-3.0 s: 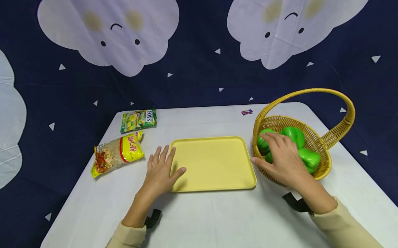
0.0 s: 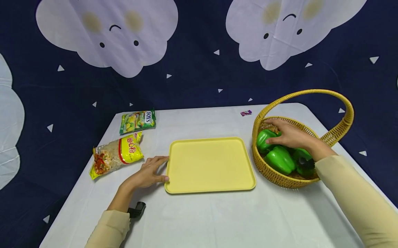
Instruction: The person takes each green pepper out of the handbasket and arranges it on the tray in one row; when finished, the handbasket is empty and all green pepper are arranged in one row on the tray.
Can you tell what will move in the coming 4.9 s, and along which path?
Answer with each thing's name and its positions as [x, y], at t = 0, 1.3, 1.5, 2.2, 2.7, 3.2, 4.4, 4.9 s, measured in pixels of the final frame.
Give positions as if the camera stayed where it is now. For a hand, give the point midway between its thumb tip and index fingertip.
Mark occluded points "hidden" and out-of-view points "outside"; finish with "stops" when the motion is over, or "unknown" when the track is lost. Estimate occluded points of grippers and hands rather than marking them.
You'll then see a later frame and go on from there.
right hand: [265, 132] [264, 138] [265, 138] [270, 138] [267, 134] [267, 136] [266, 135] [270, 131]

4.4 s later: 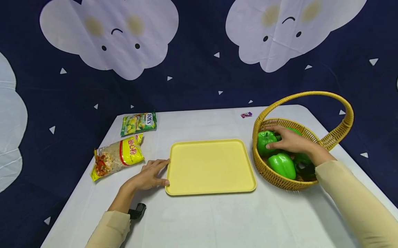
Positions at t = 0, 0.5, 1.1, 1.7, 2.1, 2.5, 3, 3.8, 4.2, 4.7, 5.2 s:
green bell pepper: [267, 143] [270, 137] [274, 138] [265, 146] [245, 151] [229, 154] [213, 157] [198, 159] [190, 159] [182, 159] [177, 160]
right hand: [266, 137] [270, 132] [276, 134] [268, 144] [247, 149] [229, 151] [213, 154] [198, 155] [189, 155] [181, 156] [175, 157]

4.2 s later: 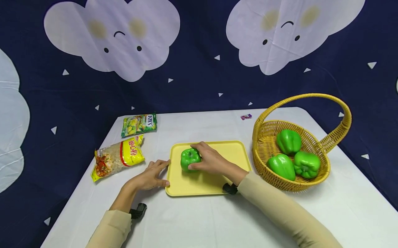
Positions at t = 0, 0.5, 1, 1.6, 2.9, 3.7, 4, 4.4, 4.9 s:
green bell pepper: [190, 160] [182, 160] [177, 161] stops
right hand: [190, 156] [181, 157] [176, 158] [174, 158] [203, 150] [244, 144] [255, 143] [265, 144] [271, 146]

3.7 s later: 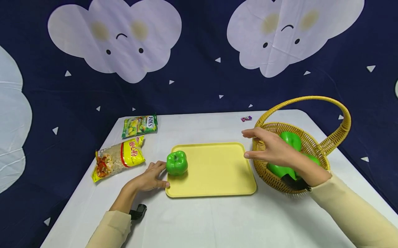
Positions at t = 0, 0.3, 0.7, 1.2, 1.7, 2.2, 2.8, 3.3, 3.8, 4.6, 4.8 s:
green bell pepper: [281, 170] [281, 170] [281, 170] [281, 170] [281, 170] [282, 170] [281, 169] [273, 160] [268, 153] stops
right hand: [244, 145] [255, 145] [265, 146] [271, 148] [271, 155] [272, 160] [272, 161] [266, 152] [263, 143] stops

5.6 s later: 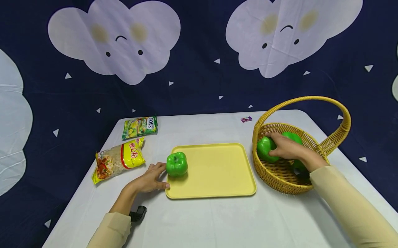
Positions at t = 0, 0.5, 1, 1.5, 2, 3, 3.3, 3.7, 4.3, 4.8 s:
green bell pepper: [268, 149] [268, 149] [267, 148] [268, 147] [271, 140] [275, 141] [274, 143] [263, 150] [240, 157] [225, 159]
right hand: [268, 144] [264, 144] [262, 144] [264, 142] [268, 135] [278, 138] [277, 141] [268, 148] [245, 155] [229, 158]

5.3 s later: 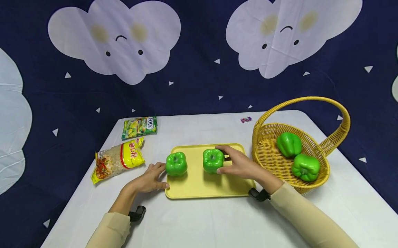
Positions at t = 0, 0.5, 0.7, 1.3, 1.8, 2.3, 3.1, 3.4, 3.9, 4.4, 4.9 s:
green bell pepper: [213, 161] [205, 160] [204, 161] [199, 161] stops
right hand: [217, 159] [209, 159] [207, 159] [203, 160] [202, 159] [201, 159] [209, 154] [218, 150] [238, 147] [255, 144] [267, 137]

